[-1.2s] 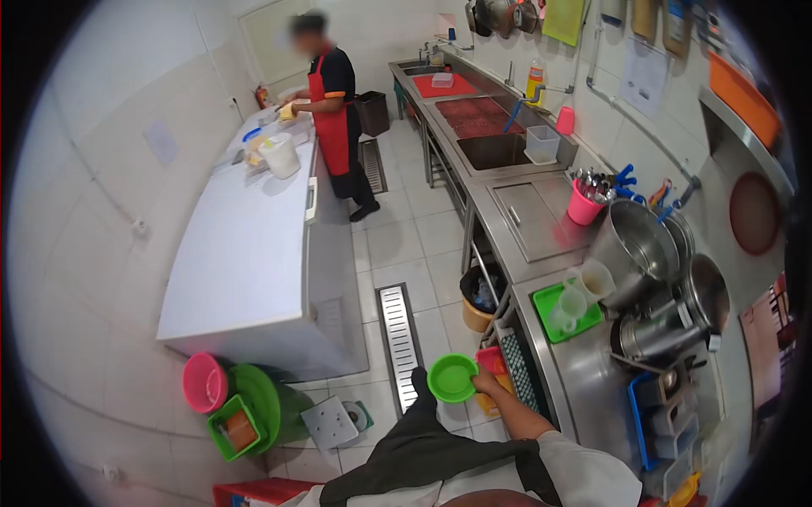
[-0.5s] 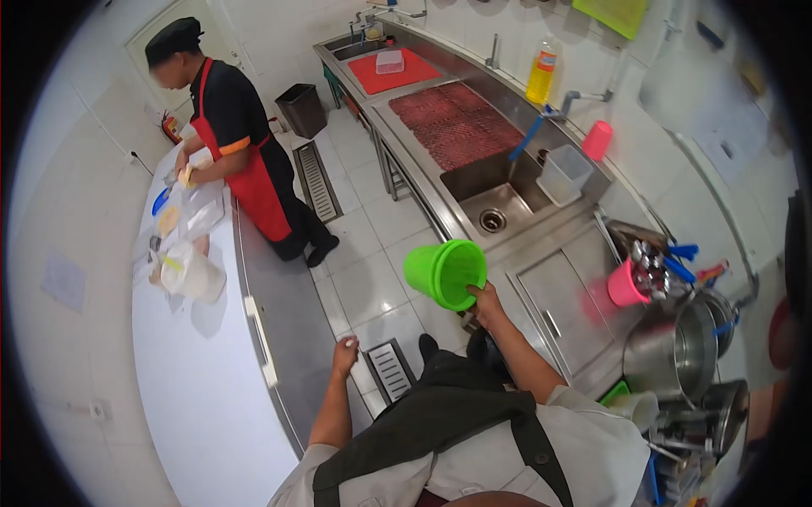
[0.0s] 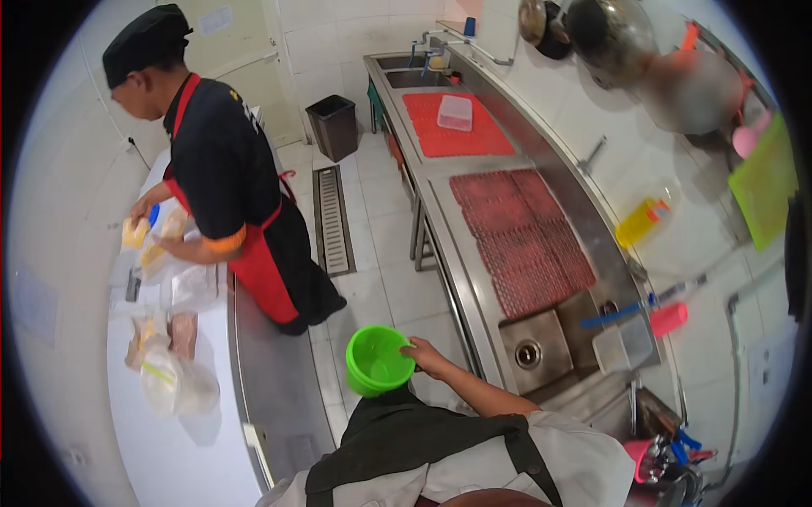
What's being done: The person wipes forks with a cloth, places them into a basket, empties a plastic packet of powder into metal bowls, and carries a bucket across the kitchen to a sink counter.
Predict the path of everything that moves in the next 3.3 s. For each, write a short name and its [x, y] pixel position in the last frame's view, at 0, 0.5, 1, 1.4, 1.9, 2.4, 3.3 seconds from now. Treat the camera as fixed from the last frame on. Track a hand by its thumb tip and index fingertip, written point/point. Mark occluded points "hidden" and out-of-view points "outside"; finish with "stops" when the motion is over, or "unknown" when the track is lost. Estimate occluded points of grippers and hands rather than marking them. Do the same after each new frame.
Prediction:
green plastic bucket: [379, 361] [378, 192] [412, 71] [417, 71] [419, 77] [407, 74] hidden
left hand: [341, 449]/[341, 450] [349, 248]/[351, 247] [325, 253]/[323, 261] [326, 232]/[325, 241] [338, 217]/[334, 228] [331, 220]/[329, 228] [358, 359]/[350, 361]
right hand: [402, 350]/[400, 347] [400, 192]/[396, 194] [419, 76]/[424, 76] [426, 69]/[432, 72] [429, 70]/[431, 71] [414, 69]/[422, 66] [266, 281]/[268, 284]

